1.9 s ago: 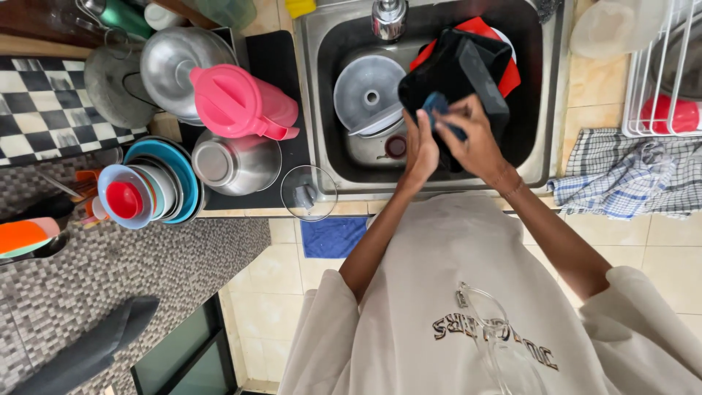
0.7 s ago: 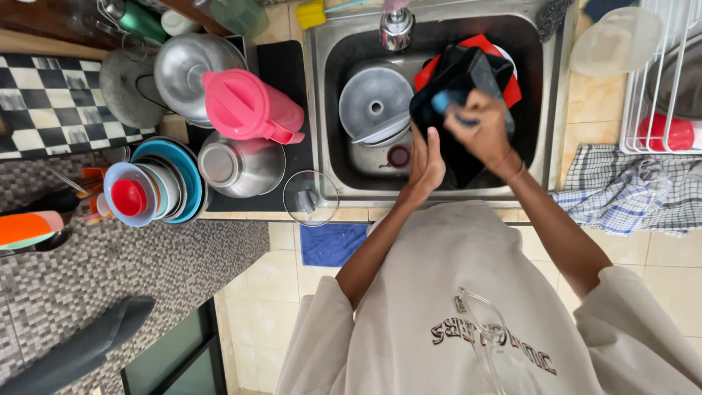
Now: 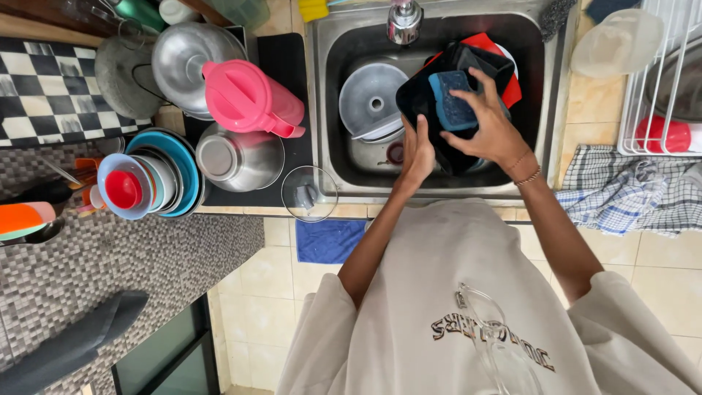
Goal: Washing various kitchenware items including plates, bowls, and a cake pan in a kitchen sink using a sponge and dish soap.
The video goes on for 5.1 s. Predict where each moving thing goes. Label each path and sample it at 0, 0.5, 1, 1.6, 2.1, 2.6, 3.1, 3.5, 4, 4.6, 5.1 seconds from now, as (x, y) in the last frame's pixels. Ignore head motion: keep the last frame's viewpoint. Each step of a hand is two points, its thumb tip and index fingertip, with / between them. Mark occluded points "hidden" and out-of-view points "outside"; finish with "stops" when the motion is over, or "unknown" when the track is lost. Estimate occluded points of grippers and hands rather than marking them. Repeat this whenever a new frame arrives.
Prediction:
black square dish: (448, 114) (452, 119) (457, 116) (455, 123) (438, 123) (439, 122) (438, 124) (428, 121) (420, 122) (431, 119) (433, 109)
blue sponge: (453, 100) (447, 115) (447, 128) (480, 95) (614, 34) (598, 43) (611, 34) (536, 77) (530, 80) (497, 86) (430, 119)
left hand: (420, 115)/(410, 102) (423, 119)/(413, 105) (428, 121)/(412, 111) (428, 125)/(414, 113) (405, 128)/(394, 121) (409, 125)/(397, 115) (407, 128)/(394, 120) (398, 129)/(387, 120) (390, 131)/(380, 123) (401, 129)/(390, 119) (400, 122)/(390, 115)
right hand: (446, 134)/(454, 95) (453, 139)/(451, 120) (447, 128)/(447, 113) (481, 97)/(482, 76) (609, 42)/(629, 28) (587, 54)/(615, 33) (602, 48)/(623, 30) (518, 72)/(531, 75) (514, 64)/(519, 92) (486, 72)/(497, 76) (426, 140)/(431, 96)

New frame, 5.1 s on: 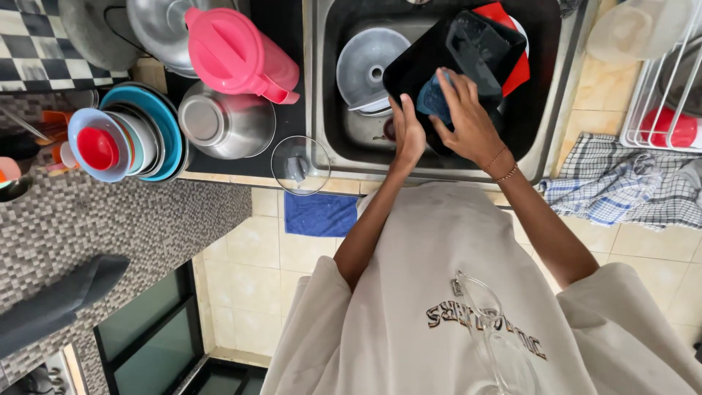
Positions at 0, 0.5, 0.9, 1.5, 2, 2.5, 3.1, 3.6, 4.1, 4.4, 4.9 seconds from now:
black square dish: (439, 88) (446, 96) (442, 90) (451, 91) (453, 89) (442, 87) (430, 87) (419, 89) (416, 96) (432, 104) (432, 109)
blue sponge: (437, 97) (426, 100) (421, 99) (449, 68) (446, 69) (438, 86) (440, 90) (429, 91) (400, 101) (422, 81) (427, 76)
left hand: (404, 98)/(392, 90) (417, 106)/(400, 99) (414, 104)/(395, 99) (419, 95)/(401, 90) (424, 99)/(408, 88) (417, 105)/(398, 95) (396, 101)/(375, 91) (389, 105)/(370, 94) (385, 105)/(387, 92) (400, 108)/(395, 92) (399, 110)/(400, 98)
right hand: (431, 120)/(441, 72) (432, 101)/(440, 89) (427, 98)/(436, 87) (448, 106)/(444, 64) (442, 108)/(439, 73) (438, 119)/(433, 87) (437, 124)/(435, 96) (429, 122)/(423, 95) (403, 126)/(395, 99) (422, 111)/(420, 95) (420, 99)/(414, 79)

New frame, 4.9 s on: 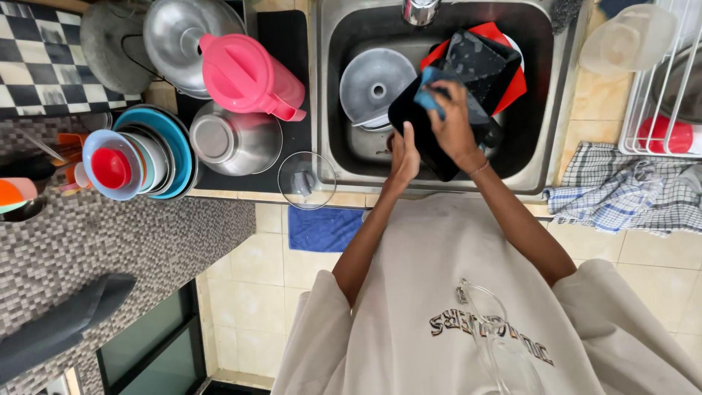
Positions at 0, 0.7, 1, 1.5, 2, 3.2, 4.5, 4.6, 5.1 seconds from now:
black square dish: (439, 123) (451, 116) (448, 113) (446, 109) (419, 109) (422, 103) (443, 100) (432, 97) (439, 97)
blue sponge: (434, 92) (431, 93) (426, 88) (440, 72) (454, 104) (454, 120) (422, 141) stops
left hand: (408, 124)/(408, 113) (432, 129)/(423, 106) (426, 129)/(420, 110) (420, 124)/(419, 111) (386, 125)/(385, 124) (391, 111)/(383, 100) (398, 125)/(422, 118) (387, 125)/(413, 118) (383, 127)/(413, 116)
right hand: (428, 113)/(422, 95) (432, 109)/(430, 91) (427, 114)/(421, 89) (436, 100)/(434, 67) (457, 129)/(450, 105) (455, 149)/(446, 124) (432, 160)/(414, 126) (440, 164)/(418, 133) (436, 167)/(416, 132)

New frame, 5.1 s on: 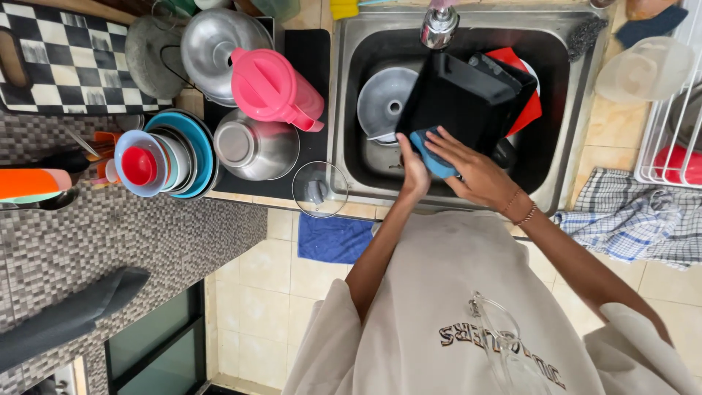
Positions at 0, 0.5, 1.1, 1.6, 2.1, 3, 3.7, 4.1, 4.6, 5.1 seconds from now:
black square dish: (453, 110) (460, 114) (441, 114) (433, 123) (434, 117) (422, 124) (439, 139) (450, 146) (443, 140) (468, 135)
blue sponge: (434, 153) (444, 157) (458, 168) (473, 131) (446, 161) (467, 133) (485, 133) (485, 126) (482, 141) (454, 120)
left hand: (397, 136)/(428, 127) (407, 137)/(434, 132) (388, 135)/(417, 123) (392, 130)/(399, 122) (389, 133)/(399, 130) (378, 133)/(387, 131) (394, 117)/(399, 119) (405, 109)/(412, 110) (400, 108)/(402, 106) (436, 133)/(432, 107)
right hand: (448, 175)/(429, 141) (456, 183)/(439, 147) (477, 192)/(453, 159) (494, 157)/(468, 130) (473, 180)/(442, 157) (487, 158)/(463, 132) (514, 152)/(480, 132) (515, 148)/(481, 128) (509, 162)/(476, 142) (474, 146)/(458, 112)

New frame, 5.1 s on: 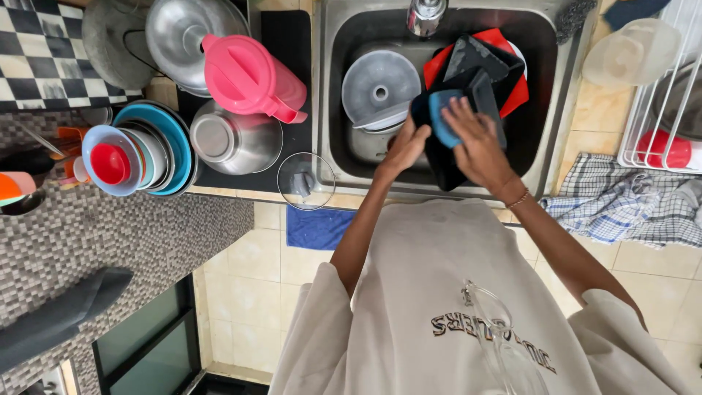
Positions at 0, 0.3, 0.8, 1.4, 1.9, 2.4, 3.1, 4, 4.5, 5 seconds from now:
black square dish: (457, 129) (451, 131) (452, 130) (461, 130) (455, 130) (440, 121) (438, 112) (526, 118) (514, 105) (474, 107)
blue sponge: (445, 116) (463, 98) (459, 91) (459, 94) (457, 103) (448, 95) (443, 122) hidden hidden (523, 152)
left hand: (425, 127)/(420, 100) (424, 136)/(414, 104) (426, 142)/(412, 106) (434, 139)/(419, 103) (419, 133)/(413, 101) (406, 119)/(402, 98) (402, 111)/(404, 98) (481, 157)/(517, 146) (434, 118)/(440, 105) (411, 101)/(430, 98)
right hand: (465, 143)/(449, 108) (474, 130)/(457, 96) (470, 122)/(450, 89) (470, 122)/(456, 84) (467, 131)/(453, 98) (465, 124)/(443, 93) (463, 147)/(443, 117) (615, 127)/(562, 97) (589, 119)/(558, 92) (560, 123)/(524, 123)

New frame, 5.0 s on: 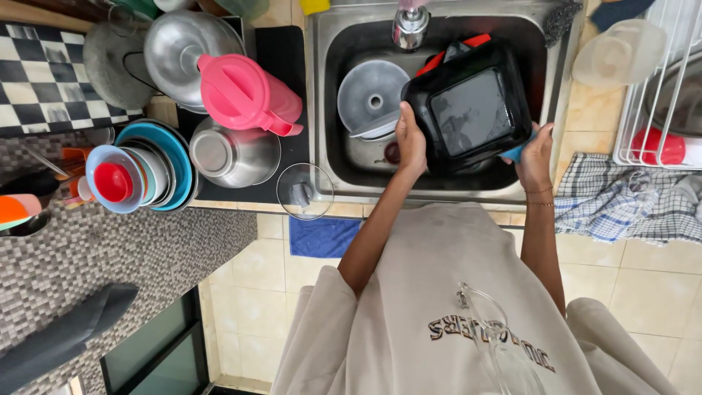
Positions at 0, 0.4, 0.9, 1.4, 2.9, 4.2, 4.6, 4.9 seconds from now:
black square dish: (466, 108) (447, 106) (444, 116) (431, 129) (444, 118) (440, 111) (436, 113) (443, 112)
blue sponge: (518, 149) (549, 99) (461, 92) (463, 108) (467, 88) (444, 101) (438, 108) (488, 71)
left hand: (403, 104)/(422, 100) (410, 101)/(414, 117) (426, 103)/(429, 112) (413, 105)/(415, 118) (428, 109)/(430, 116) (422, 114)/(426, 119) (418, 120)/(423, 123) (414, 119)/(422, 122)
right hand: (552, 120)/(517, 121) (570, 93)/(553, 74) (454, 90)/(459, 66) (451, 142)/(469, 77) (455, 93)/(469, 70) (453, 110)/(440, 84) (447, 120)/(431, 92) (488, 87)/(486, 50)

